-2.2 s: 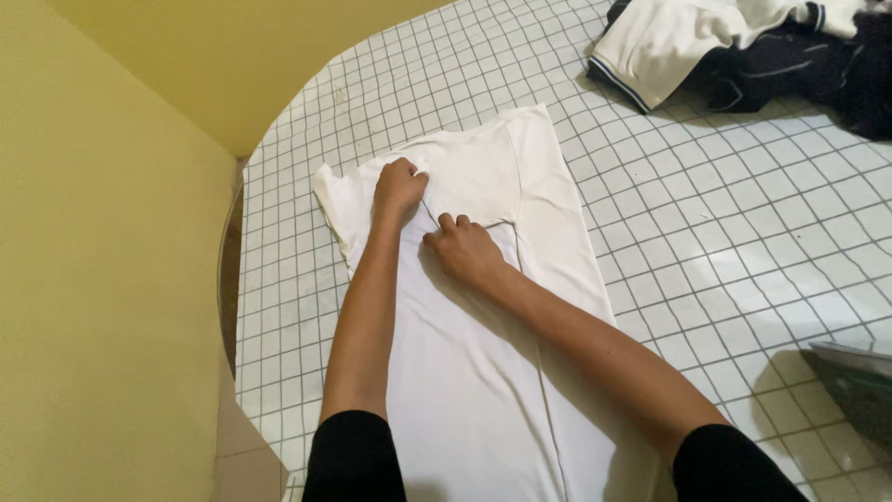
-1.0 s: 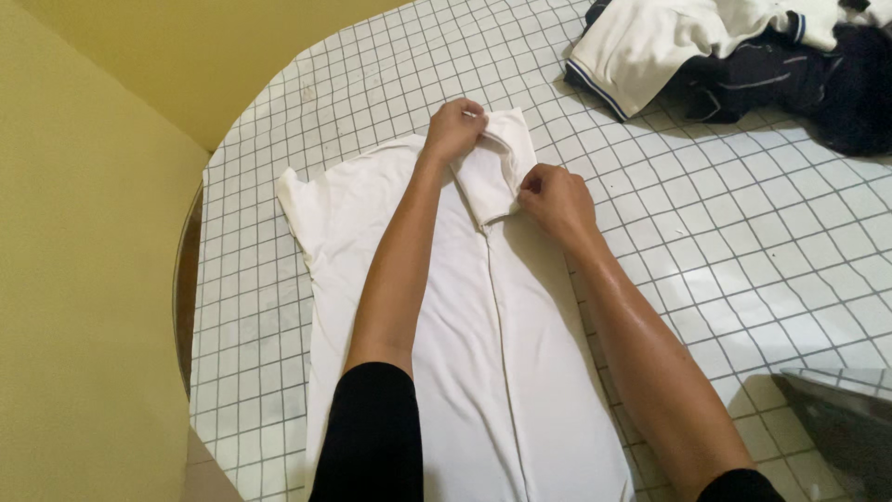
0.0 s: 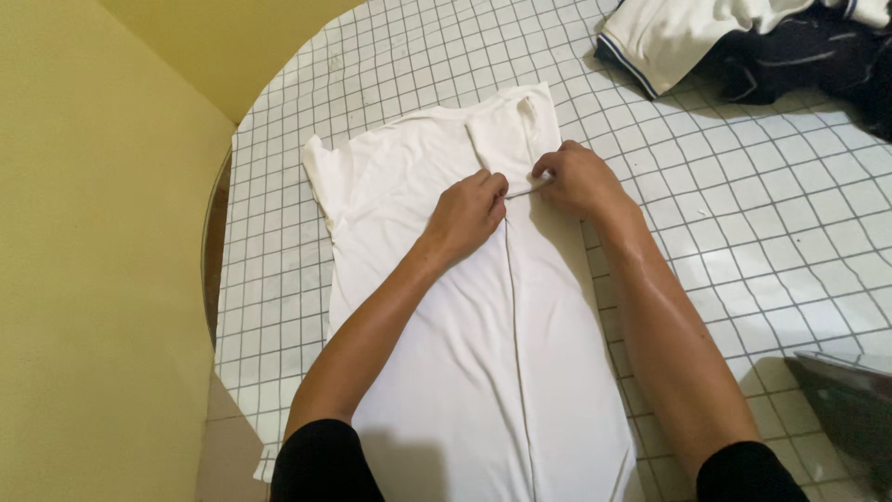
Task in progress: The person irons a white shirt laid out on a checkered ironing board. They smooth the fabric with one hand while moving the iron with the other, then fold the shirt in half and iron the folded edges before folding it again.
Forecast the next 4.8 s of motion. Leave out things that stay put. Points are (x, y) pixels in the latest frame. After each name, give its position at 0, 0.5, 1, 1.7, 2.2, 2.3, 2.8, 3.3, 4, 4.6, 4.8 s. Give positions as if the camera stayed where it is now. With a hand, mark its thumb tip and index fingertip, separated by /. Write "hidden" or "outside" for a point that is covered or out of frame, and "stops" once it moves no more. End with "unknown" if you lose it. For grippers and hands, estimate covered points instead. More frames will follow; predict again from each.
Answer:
gray clothes iron: (850, 404) (850, 404) (850, 404) (850, 404) (850, 404) (850, 404) (761, 283) (551, 161) (528, 143) (537, 161) (526, 159)
left hand: (501, 201)/(500, 196) (518, 178)/(517, 149) (530, 144)/(501, 111) (527, 232)/(514, 196) (555, 465)/(561, 397) (563, 457)/(566, 395) (577, 298)/(573, 257) (516, 226)/(508, 196) (507, 221)/(504, 205) (501, 210)/(495, 196) (500, 212)/(493, 205)
right hand: (548, 189)/(539, 173) (534, 145)/(526, 129) (526, 142)/(537, 100) (851, 229)/(853, 167) outside outside (780, 227)/(773, 185) (497, 109)/(496, 72) (491, 86)/(498, 73) (487, 102)/(497, 77) (479, 101)/(487, 77)

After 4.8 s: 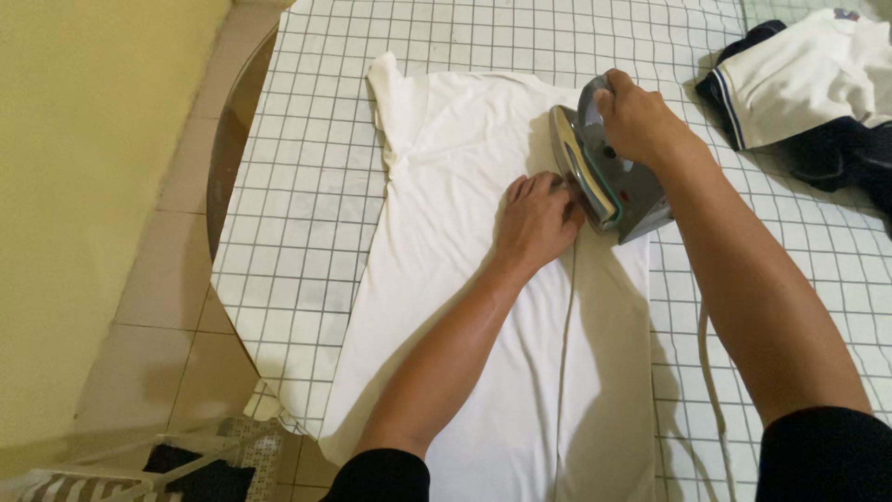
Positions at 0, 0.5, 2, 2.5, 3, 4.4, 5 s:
white T-shirt: (505, 282) (505, 282) (505, 282) (505, 282) (505, 282) (505, 282) (525, 266)
gray clothes iron: (610, 165) (635, 158) (634, 177) (671, 231) (863, 290) (788, 376) (788, 376)
left hand: (579, 208)/(572, 199) (573, 214)/(573, 194) (575, 211)/(576, 195) (576, 208)/(575, 197) (574, 211)/(572, 197) (323, 390)/(294, 371) (347, 435)/(354, 410)
right hand: (601, 90)/(610, 70) (630, 75)/(644, 59) (637, 88)/(656, 77) (688, 163)/(693, 147) outside (639, 414)/(635, 383) (363, 109)/(363, 97)

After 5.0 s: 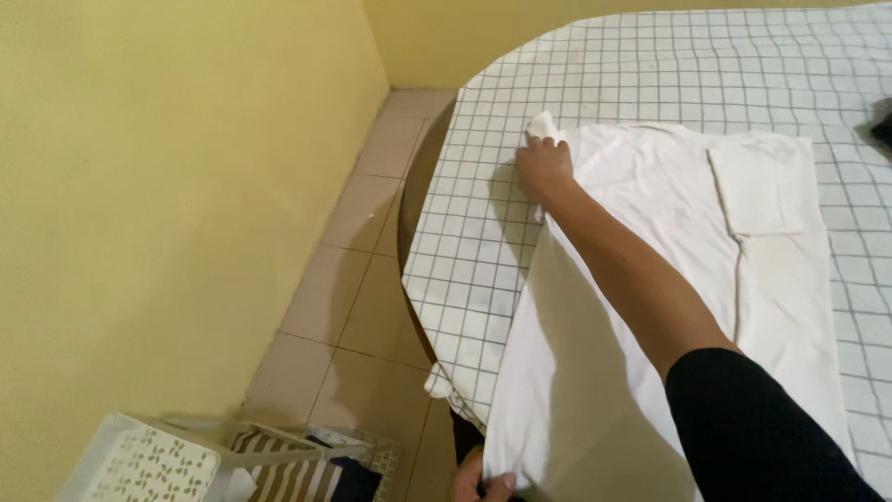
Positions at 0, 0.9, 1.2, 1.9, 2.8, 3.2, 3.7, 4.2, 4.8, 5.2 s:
white T-shirt: (676, 321) (679, 319) (676, 323) (708, 336) (710, 334) (685, 327) (705, 336) (727, 351) (714, 345) (692, 313)
left hand: (506, 474)/(508, 450) (537, 486)/(535, 456) outside/(565, 486) outside outside outside outside outside (593, 457)/(569, 437) (573, 444)/(561, 446)
right hand: (529, 173)/(527, 163) (668, 94)/(664, 89) (670, 134)/(681, 119) (764, 119)/(753, 122) (676, 140)/(673, 140) (739, 176)/(753, 163) (755, 186)/(754, 188) (800, 161)/(794, 168) (702, 140)/(702, 140) (623, 121)/(633, 125)

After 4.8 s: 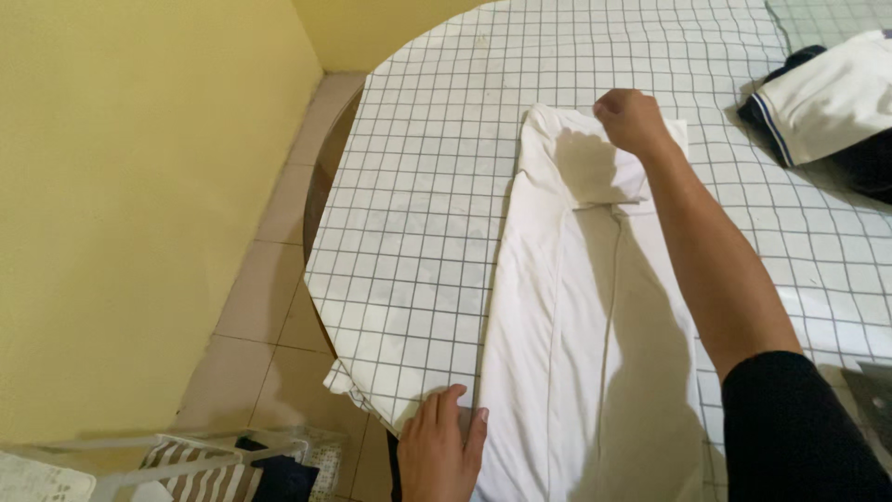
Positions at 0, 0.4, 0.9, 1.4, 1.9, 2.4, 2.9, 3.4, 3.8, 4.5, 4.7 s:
white T-shirt: (592, 300) (583, 274) (591, 266) (583, 268) (593, 280) (588, 287) (602, 332) (610, 306) (606, 306) (600, 313) (608, 319)
left hand: (484, 413)/(464, 396) (479, 404)/(467, 407) (480, 408)/(464, 413) (541, 399)/(528, 409) (533, 459)/(520, 440) (476, 469)/(453, 458) outside/(463, 485) outside outside outside outside
right hand: (598, 108)/(599, 108) (532, 92)/(543, 96) (530, 90)/(547, 93) (557, 113)/(560, 107) (623, 130)/(638, 117) (650, 238)/(658, 223) outside outside outside (572, 233)/(575, 215) (578, 221)/(581, 206)

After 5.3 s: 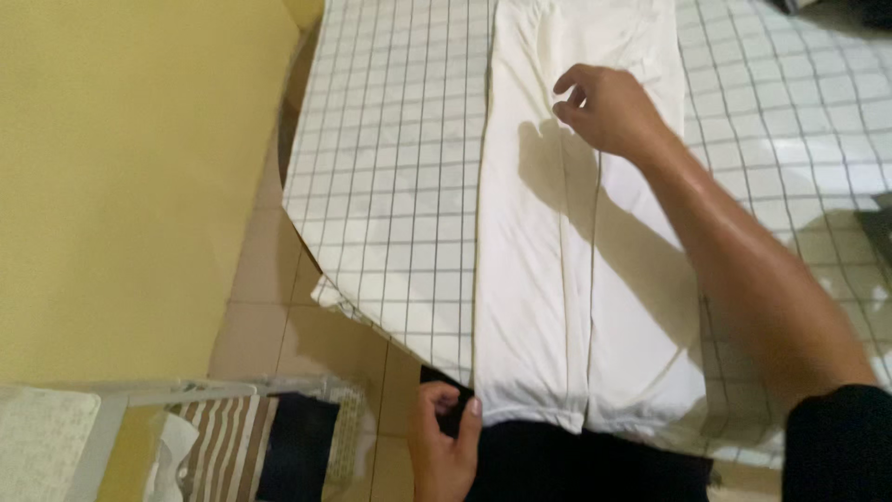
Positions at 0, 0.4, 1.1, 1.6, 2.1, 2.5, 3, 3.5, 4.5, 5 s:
white T-shirt: (585, 188) (585, 169) (577, 175) (576, 181) (576, 181) (568, 179) (565, 186) (570, 177) (574, 187) (584, 191)
left hand: (481, 393)/(460, 385) (485, 399)/(479, 403) (472, 393)/(459, 386) (490, 58)/(476, 62) (483, 16)/(464, 15) outside outside (513, 10)/outside (500, 3)/outside (516, 76)/(493, 43)
right hand: (562, 107)/(563, 89) (585, 405)/(568, 371) (598, 441)/(585, 418) (509, 202)/(498, 153) (478, 207)/(472, 160) (480, 212)/(473, 162) (478, 212)/(474, 157) outside (597, 59)/(601, 54) (538, 67)/(563, 26)

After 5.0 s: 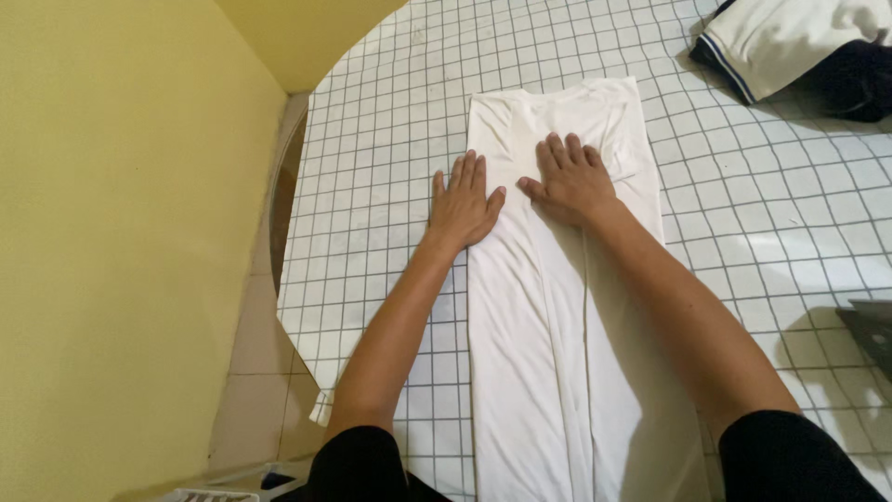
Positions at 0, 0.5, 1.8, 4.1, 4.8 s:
gray clothes iron: (870, 335) (870, 335) hidden (788, 343) (580, 284)
left hand: (502, 188)/(479, 155) (513, 137)/(492, 112) (552, 359)/(547, 307) outside outside
right hand: (524, 180)/(546, 140) (523, 145)/(539, 110) (526, 179)/(528, 143) (778, 373)/(789, 288) (522, 263)/(522, 219)

